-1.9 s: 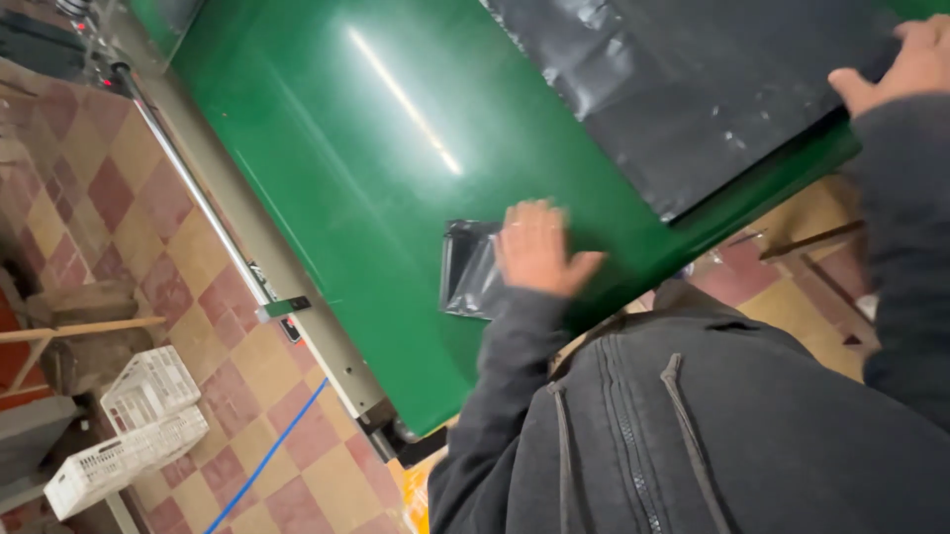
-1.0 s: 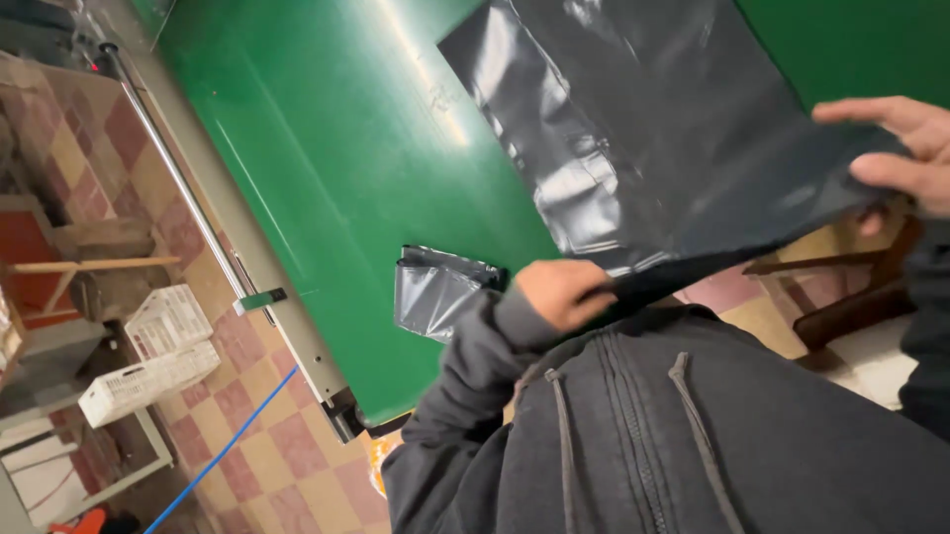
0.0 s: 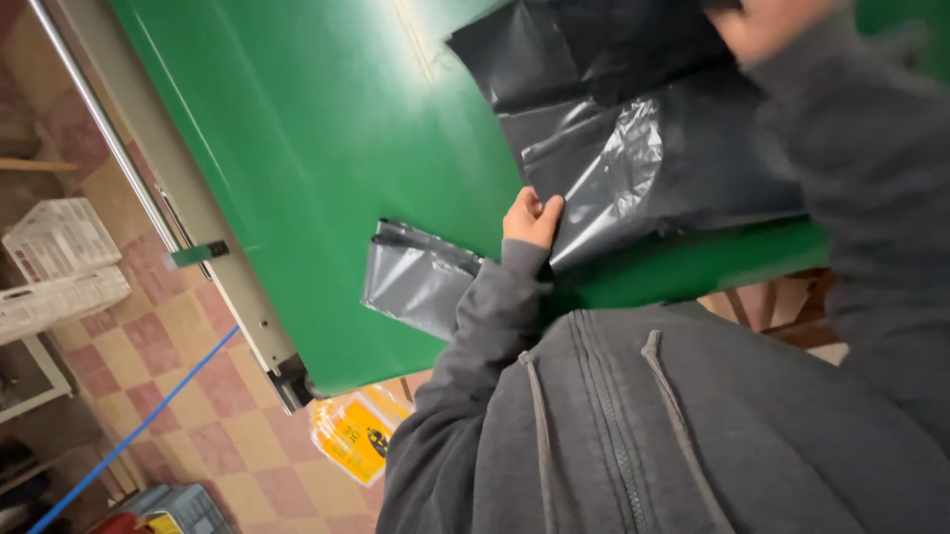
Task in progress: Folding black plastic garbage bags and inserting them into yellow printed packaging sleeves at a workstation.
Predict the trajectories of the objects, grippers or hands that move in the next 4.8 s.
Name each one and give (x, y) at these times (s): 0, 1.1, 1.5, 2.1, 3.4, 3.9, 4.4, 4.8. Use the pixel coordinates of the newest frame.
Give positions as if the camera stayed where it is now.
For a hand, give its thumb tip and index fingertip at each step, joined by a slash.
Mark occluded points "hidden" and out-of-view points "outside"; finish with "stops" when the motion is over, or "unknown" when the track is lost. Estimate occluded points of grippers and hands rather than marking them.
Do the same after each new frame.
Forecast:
large stack of black garbage bags: (638, 133) (675, 194) (659, 196) (693, 192) hidden hidden (632, 217) (722, 276)
yellow printed packaging sleeve: (361, 436) (361, 436) (361, 436) (361, 436) (361, 436) (360, 431) (284, 410) (547, 176)
left hand: (560, 204)/(541, 205) (672, 222)/(651, 164) (610, 300)/(578, 235) (606, 172)/(623, 182) (404, 393)/(405, 382) (386, 410)/(384, 414) (343, 398)/(335, 390) (581, 227)/(570, 214)

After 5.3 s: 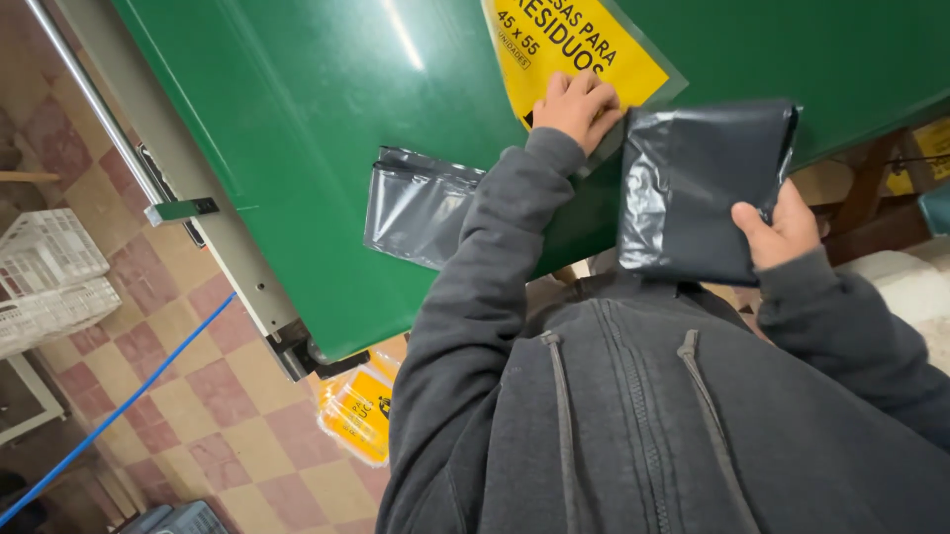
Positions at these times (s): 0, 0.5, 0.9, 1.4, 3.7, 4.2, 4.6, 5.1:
small stack of black garbage bags: (423, 209) (423, 209) (423, 209) (423, 209) (423, 209) (423, 209) (489, 215) (572, 222)
large stack of black garbage bags: (704, 193) (670, 198) (633, 208) (632, 201) hidden hidden hidden hidden
yellow printed packaging sleeve: (576, 52) (558, 62) (558, 63) (569, 67) hidden hidden hidden (599, 49)
yellow printed packaging sleeve: (364, 412) (364, 412) (364, 412) (364, 412) (364, 412) (374, 398) (321, 415) (363, 188)
left hand: (620, 116)/(611, 109) (638, 136)/(623, 85) (634, 119)/(627, 107) (565, 172)/(552, 165) (383, 365)/(383, 366) (399, 370)/(398, 373) (331, 393)/(332, 392) (454, 200)/(432, 191)
right hand: (733, 210)/(742, 169) (700, 208)/(703, 168) (660, 201)/(672, 160) (673, 145)/(680, 122) unknown

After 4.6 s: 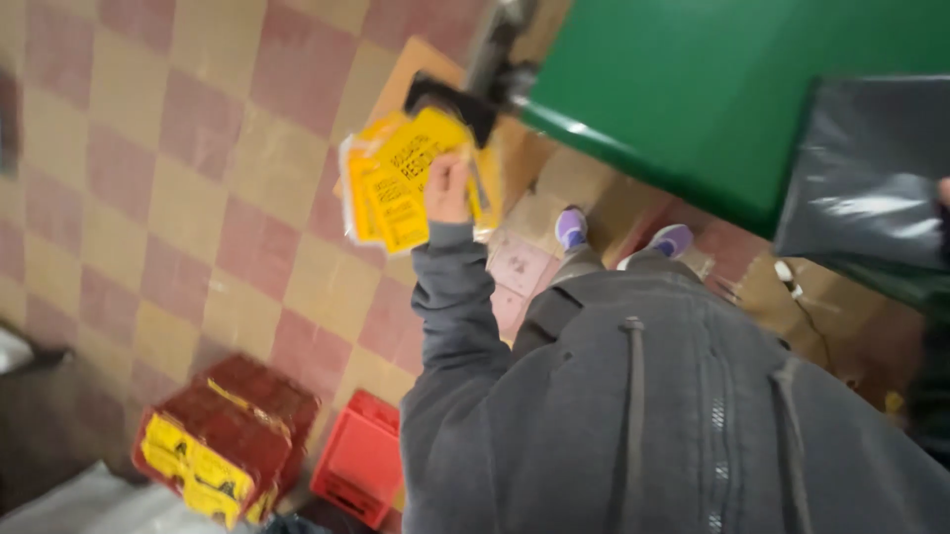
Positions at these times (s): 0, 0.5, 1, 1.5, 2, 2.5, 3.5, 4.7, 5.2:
small stack of black garbage bags: (893, 213) (931, 278) (926, 218) (810, 213) (841, 198) (801, 170) hidden hidden hidden
yellow printed packaging sleeve: (423, 171) (869, 23) (908, 33) outside outside outside outside outside outside
left hand: (461, 162)/(462, 162) (871, 143)/(875, 110) (901, 125)/(905, 105) (940, 131)/outside (936, 81)/outside (741, 82)/(729, 89) outside outside outside

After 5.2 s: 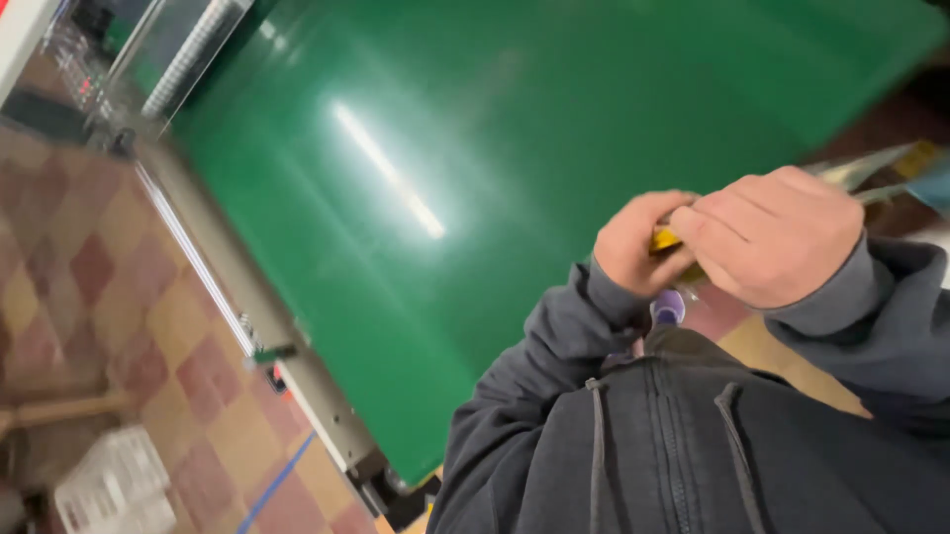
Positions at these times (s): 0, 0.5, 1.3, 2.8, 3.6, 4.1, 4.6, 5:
yellow printed packaging sleeve: (668, 237) outside outside outside outside outside outside outside
left hand: (699, 245)/(684, 201) (942, 282)/(946, 270) outside outside outside outside outside outside
right hand: (692, 221)/(677, 213) outside outside outside unknown

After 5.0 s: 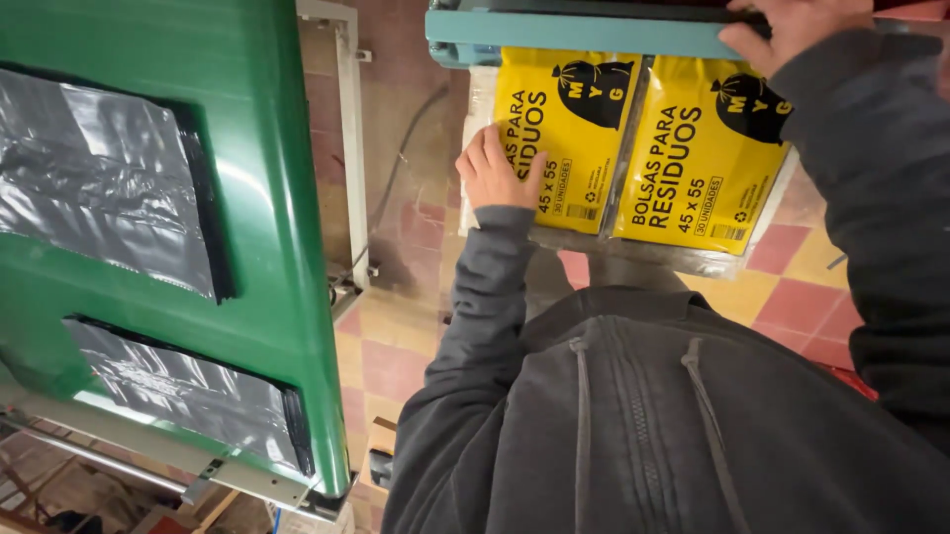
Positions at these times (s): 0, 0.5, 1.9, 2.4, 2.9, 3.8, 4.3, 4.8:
yellow printed packaging sleeve: (702, 156) (702, 156) (569, 102) hidden hidden hidden hidden hidden
yellow printed packaging sleeve: (564, 141) (561, 137) (575, 190) (670, 214) hidden hidden hidden hidden
small stack of black garbage bags: (190, 395) (190, 395) (190, 395) (190, 395) (202, 420) (220, 383) (229, 346) (235, 340)
teal heat sealer arm: (668, 33) (672, 24) (489, 41) (489, 41) (489, 41) hidden hidden hidden
left hand: (541, 156)/(492, 123) (543, 150)/(487, 114) (552, 192)/(529, 165) (533, 321)/(465, 303) (280, 412)/(234, 423) (319, 467)/(301, 464) (228, 424)/(233, 421) (231, 426)/(239, 424)
right hand: (737, 38)/(746, 16) (728, 30)/(742, 7) (614, 190)/(629, 173) (748, 232)/(727, 126) unknown

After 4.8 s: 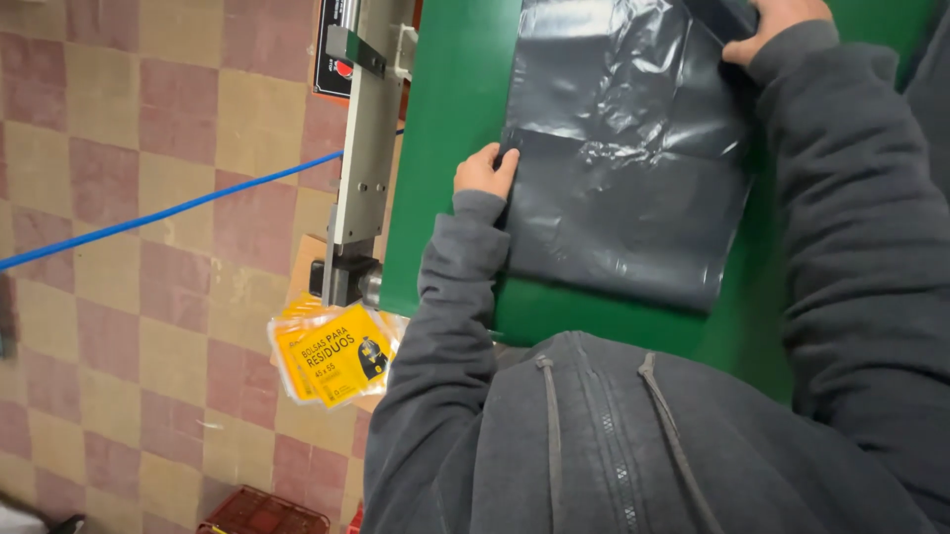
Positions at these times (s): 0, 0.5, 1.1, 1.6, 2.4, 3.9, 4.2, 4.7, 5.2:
small stack of black garbage bags: (631, 148) (617, 225) (603, 253) (644, 282) (605, 255) stops
large stack of black garbage bags: (932, 74) (932, 74) (932, 74) (932, 74) outside (873, 247) (839, 290) (848, 295) (876, 303)
left hand: (515, 151)/(501, 146) (510, 144)/(509, 144) (564, 282)/(566, 214) (570, 295)/(568, 295) (851, 385)/(926, 324) (843, 226)/(822, 209) (798, 219)/(783, 206) (809, 217)/(803, 194) (888, 341)/(947, 295)
right hand: (724, 59)/(753, 11) (689, 289)/(683, 274) (589, 238)/(632, 185) (580, 336)/(583, 314) outside unknown

